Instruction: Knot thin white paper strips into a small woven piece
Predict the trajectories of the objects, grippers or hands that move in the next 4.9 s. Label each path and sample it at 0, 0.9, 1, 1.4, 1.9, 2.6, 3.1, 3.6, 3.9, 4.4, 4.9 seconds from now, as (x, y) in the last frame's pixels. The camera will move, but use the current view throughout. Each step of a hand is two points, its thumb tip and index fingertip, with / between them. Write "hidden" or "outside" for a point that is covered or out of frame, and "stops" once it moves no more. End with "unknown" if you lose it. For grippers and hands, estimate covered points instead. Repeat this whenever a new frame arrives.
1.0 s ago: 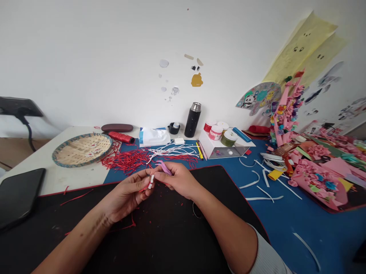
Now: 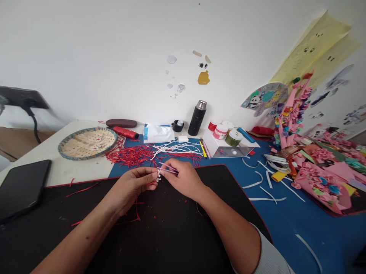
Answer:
purple tweezers: (169, 170) (166, 178) (166, 178) (166, 178) (167, 174) (167, 177) (169, 170) stops
left hand: (161, 175)/(160, 172) (161, 181)/(159, 176) (160, 181)/(158, 176) (160, 180)/(158, 175) (161, 179)/(158, 175) (161, 179)/(158, 175) (160, 172)/(159, 169) (159, 171)/(156, 168) (158, 172)/(154, 168) stops

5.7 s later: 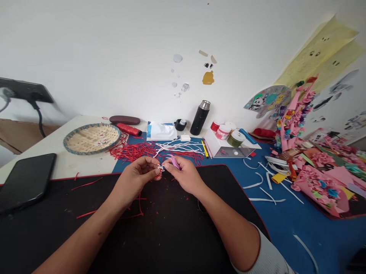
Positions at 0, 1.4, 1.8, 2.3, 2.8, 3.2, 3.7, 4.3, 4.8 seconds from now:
purple tweezers: (174, 162) (173, 162) (173, 163) (171, 164) (172, 166) (172, 165) (171, 164) (167, 167) (165, 167)
left hand: (165, 169)/(159, 165) (163, 169)/(159, 168) (163, 169)/(159, 167) (163, 168)/(160, 167) (163, 167)/(160, 168) (162, 167)/(158, 168) (164, 171)/(161, 168) (162, 165)/(156, 164) (158, 160)/(155, 163)
right hand: (165, 164)/(164, 167) (163, 165)/(164, 170) (162, 166)/(163, 170) (161, 167)/(163, 169) (161, 167)/(164, 170) (161, 168)/(163, 170) (161, 167)/(163, 170) (156, 172)/(165, 174) (157, 173)/(167, 176)

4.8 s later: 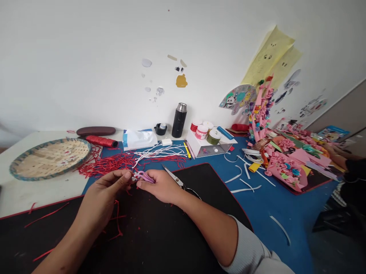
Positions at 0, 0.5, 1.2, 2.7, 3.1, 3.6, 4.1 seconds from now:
right hand: (136, 185)/(147, 185) (134, 187)/(146, 189) (136, 187)/(146, 189) (139, 178)/(145, 183) stops

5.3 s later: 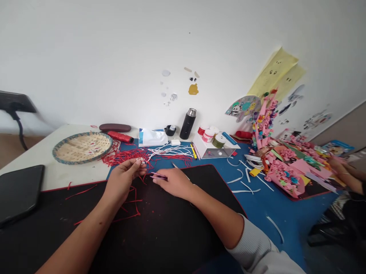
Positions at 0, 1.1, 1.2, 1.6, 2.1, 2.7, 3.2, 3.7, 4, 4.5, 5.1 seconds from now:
purple tweezers: (158, 176) (163, 187) stops
metal scissors: (178, 170) (186, 180) (186, 179) (187, 180) (185, 186) (170, 184) (166, 182) stops
left hand: (145, 160)/(142, 162) (148, 163)/(147, 165) (148, 163)/(147, 166) (148, 162)/(147, 166) (148, 162)/(146, 166) (144, 162)/(143, 163) (144, 162)/(143, 163) (148, 163)/(146, 167) stops
right hand: (154, 179)/(157, 182) (193, 196)/(189, 189) (193, 196)/(188, 189) (193, 197)/(188, 190) (185, 200)/(185, 190) (173, 210)/(168, 195) (169, 208)/(163, 193) (167, 206)/(161, 192) stops

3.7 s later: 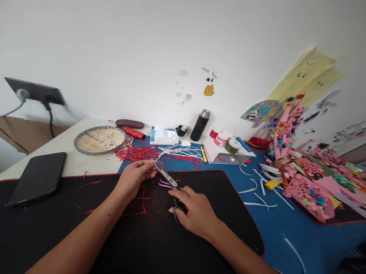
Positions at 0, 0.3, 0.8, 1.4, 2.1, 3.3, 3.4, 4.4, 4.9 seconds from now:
small white and red woven knot: (153, 163) (154, 163) (154, 163) (154, 162) (154, 162) (157, 162) (157, 162) (163, 165) (166, 167)
metal scissors: (173, 183) (173, 183) (172, 183) (172, 183) (172, 183) (187, 175) (187, 175) (201, 183) (201, 183)
left hand: (158, 162)/(156, 165) (159, 163)/(156, 167) (159, 162)/(156, 167) (159, 162)/(156, 166) (158, 162)/(156, 166) (160, 161)/(156, 167) (161, 161)/(157, 168) (165, 163)/(163, 170) (167, 171)/(168, 164)
right hand: (173, 209)/(169, 192) (172, 207)/(168, 192) (171, 206)/(167, 192) (172, 206)/(167, 193) (172, 205)/(166, 195) (195, 190)/(189, 182) (193, 187)/(187, 182) (162, 165)/(163, 170) (168, 167)/(167, 174)

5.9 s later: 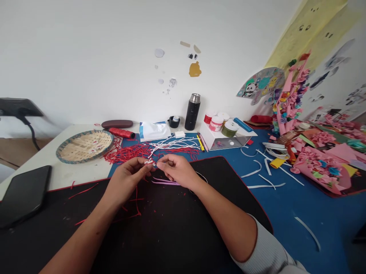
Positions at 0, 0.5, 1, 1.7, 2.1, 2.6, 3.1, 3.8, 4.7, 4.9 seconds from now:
small white and red woven knot: (151, 163) (157, 166) (155, 164) (153, 165) (150, 163) (149, 162) (148, 161) (145, 158) stops
metal scissors: (197, 174) (197, 174) (197, 174) (197, 174) (182, 168) (183, 168) (185, 169) (177, 181) (172, 178) (171, 178)
left hand: (156, 164)/(151, 167) (161, 167)/(157, 172) (157, 165)/(155, 167) (155, 167)/(154, 168) (153, 163)/(151, 165) (153, 163)/(149, 165) (151, 162)/(149, 164) (144, 160)/(144, 160) stops
right hand: (156, 164)/(157, 166) (159, 162)/(160, 166) (158, 163)/(160, 167) (157, 168)/(156, 170) (191, 181)/(188, 176) (192, 183)/(188, 174) (193, 186)/(188, 177) (179, 202)/(176, 192) (176, 205)/(169, 190) (175, 205)/(168, 190)

